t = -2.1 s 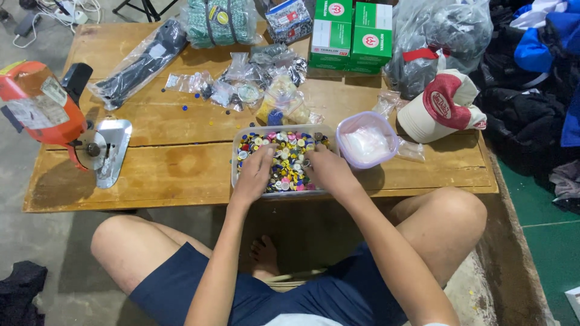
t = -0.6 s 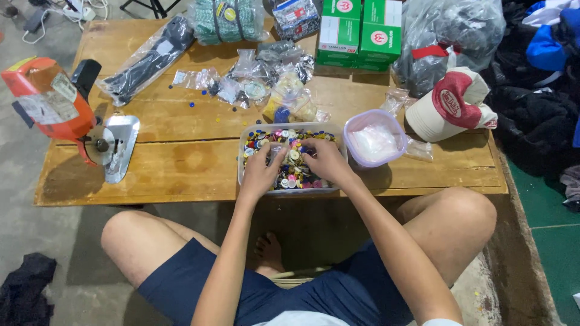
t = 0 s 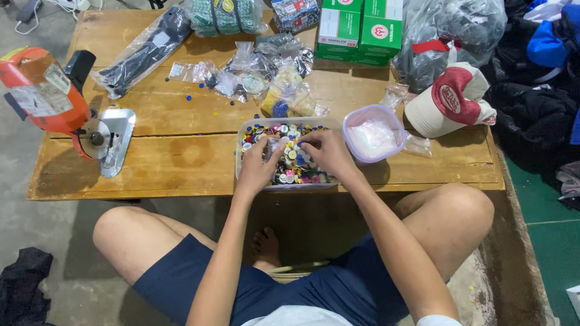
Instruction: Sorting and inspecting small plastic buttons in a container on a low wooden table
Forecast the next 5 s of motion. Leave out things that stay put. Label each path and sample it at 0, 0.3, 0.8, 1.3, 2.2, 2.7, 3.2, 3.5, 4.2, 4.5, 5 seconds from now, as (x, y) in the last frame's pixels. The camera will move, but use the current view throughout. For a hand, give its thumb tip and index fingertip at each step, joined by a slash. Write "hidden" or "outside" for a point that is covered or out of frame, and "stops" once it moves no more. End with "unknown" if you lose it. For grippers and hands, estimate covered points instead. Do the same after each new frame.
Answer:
small clear plastic bag: (271, 148) (271, 150) (274, 150) (281, 151) (276, 139) (280, 143) (287, 159) (285, 158) (287, 149) stops
left hand: (284, 146)/(280, 139) (284, 145)/(282, 137) (287, 147)/(285, 142) (295, 162)/(286, 137) (287, 140)/(285, 136) (289, 148)/(284, 139) (291, 170)/(292, 152) (287, 167)/(288, 152) (297, 155)/(296, 142) (297, 158)/(299, 137) (299, 164)/(297, 139)
right hand: (302, 144)/(299, 137) (303, 149)/(299, 143) (305, 168)/(300, 160) (306, 143)/(304, 139) (309, 175)/(308, 170) (312, 158)/(308, 152) (309, 153)/(306, 149) (307, 172)/(305, 172) (305, 147)/(300, 141) (306, 142)/(300, 134) (300, 145)/(295, 130)

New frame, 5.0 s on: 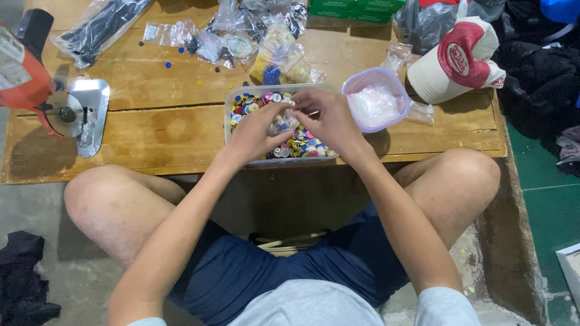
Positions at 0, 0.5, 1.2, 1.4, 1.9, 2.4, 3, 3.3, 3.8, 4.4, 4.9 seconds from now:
small clear plastic bag: (284, 122) (280, 122) (273, 107) (264, 105) (280, 134) (279, 135) (278, 134) (278, 132) (263, 112) (266, 114) (268, 115)
left hand: (295, 134)/(291, 106) (288, 132)/(291, 106) (282, 115)/(271, 100) (271, 106)/(269, 98) (281, 145)/(287, 127) (279, 146)/(286, 127) (278, 146)/(285, 127) (282, 141)/(287, 126) (281, 115)/(282, 108) (284, 121)/(284, 116) (287, 118)/(291, 106)
right hand: (295, 114)/(290, 96) (312, 136)/(309, 139) (304, 115)/(302, 112) (305, 134)/(303, 129) (306, 133)/(304, 128) (308, 136)/(305, 134) (299, 144)/(297, 139) (295, 140)/(294, 135) (289, 121)/(287, 107) stops

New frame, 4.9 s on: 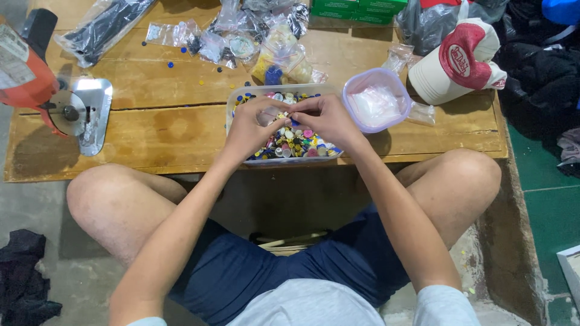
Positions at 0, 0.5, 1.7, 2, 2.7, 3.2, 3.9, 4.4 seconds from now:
small blue button: (289, 114) (291, 116) (289, 115) (288, 112) (298, 106) hidden hidden hidden
left hand: (289, 119)/(292, 106) (285, 121)/(288, 114) (285, 119)/(286, 111) (282, 113)/(287, 106) (290, 116)/(290, 107) (295, 130)/(287, 94) (290, 131)/(289, 84) (311, 147)/(321, 116)
right hand: (291, 118)/(286, 106) (294, 117)/(290, 96) (292, 114)/(287, 100) (293, 112)/(287, 98) (297, 107)/(295, 94) (289, 108)/(287, 101) (278, 122)/(281, 122) (301, 126)/(300, 121)

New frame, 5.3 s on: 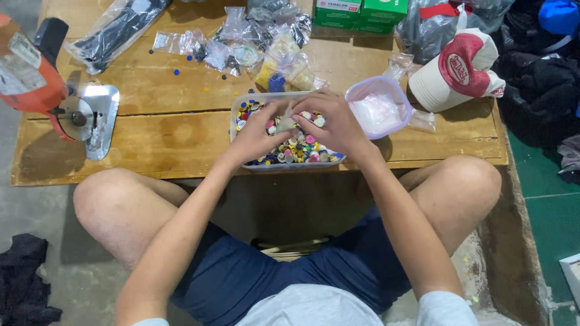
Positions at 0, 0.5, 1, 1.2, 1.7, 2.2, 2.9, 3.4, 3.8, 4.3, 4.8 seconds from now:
small clear plastic bag: (286, 121) (275, 112) (283, 122) (284, 123) (287, 128) (290, 128) (293, 133) (283, 132) (286, 133) (289, 137) (290, 137)
left hand: (298, 136)/(294, 102) (283, 111)/(291, 106) (291, 120)/(299, 115) (294, 121)/(301, 113) (301, 130)/(303, 122) (298, 126)/(305, 126) (307, 144)/(307, 128) (290, 134)/(295, 128) (293, 138)/(294, 129) (295, 144)/(298, 134) (295, 145)/(298, 135)
right hand: (293, 119)/(289, 116) (321, 157)/(319, 149) (317, 153)/(315, 155) (310, 145)/(309, 145) (322, 152)/(324, 154) (318, 155)/(322, 152) (309, 141)/(308, 140) (332, 154)/(332, 151) (337, 148)/(337, 143) (320, 151)/(317, 148) (319, 140)/(319, 136)

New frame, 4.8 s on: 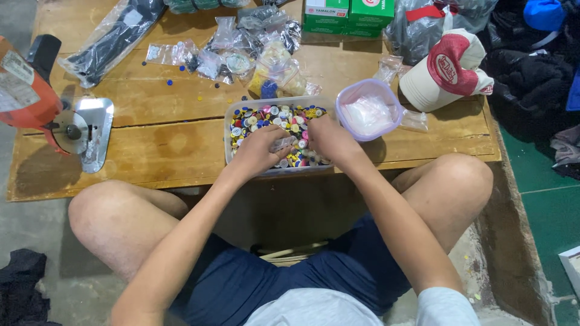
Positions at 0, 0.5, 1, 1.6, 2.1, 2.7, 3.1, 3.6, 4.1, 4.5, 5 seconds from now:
small clear plastic bag: (284, 143) (284, 146) (284, 138) (286, 140) (286, 143) (283, 155) (279, 147) (282, 158) (279, 151) (277, 149) (272, 139)
left hand: (289, 151)/(291, 141) (292, 152)/(293, 143) (293, 139)/(293, 128) (298, 146)/(293, 126) (296, 149)/(294, 130) (288, 163)/(291, 154) (280, 153)/(285, 135) (284, 164)/(289, 156) (279, 156)/(290, 147) (282, 153)/(289, 144) (286, 139)/(289, 132)
right hand: (313, 144)/(313, 141) (316, 159)/(312, 161) (315, 160)/(317, 155) (322, 152)/(320, 150) (313, 153)/(310, 153) (302, 156)/(295, 156) (305, 157)/(300, 155) (306, 159)/(301, 157) (307, 150)/(302, 148) (308, 151)/(304, 152) (293, 138)/(292, 138)

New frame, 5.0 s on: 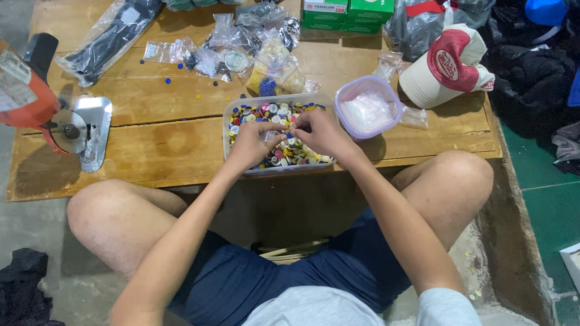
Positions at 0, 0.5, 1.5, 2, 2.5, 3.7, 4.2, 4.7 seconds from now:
small clear plastic bag: (270, 136) (265, 130) (271, 126) (271, 126) (244, 110) (263, 121) (263, 122) (266, 125)
small blue button: (289, 135) (292, 123) (294, 109) (281, 124) hidden hidden hidden hidden
left hand: (284, 136)/(287, 128) (283, 130)/(284, 125) (291, 132)/(288, 113) (285, 138)/(277, 106) (251, 100)/(257, 97) (275, 124)/(280, 110) (275, 122)/(277, 107) (284, 127)/(288, 114)
right hand: (292, 135)/(291, 135) (298, 119)/(284, 115) (300, 113)/(290, 98) (286, 124)/(270, 115) (301, 113)/(300, 107) (296, 125)/(285, 116) (288, 128)/(281, 117) (285, 122)/(284, 114)

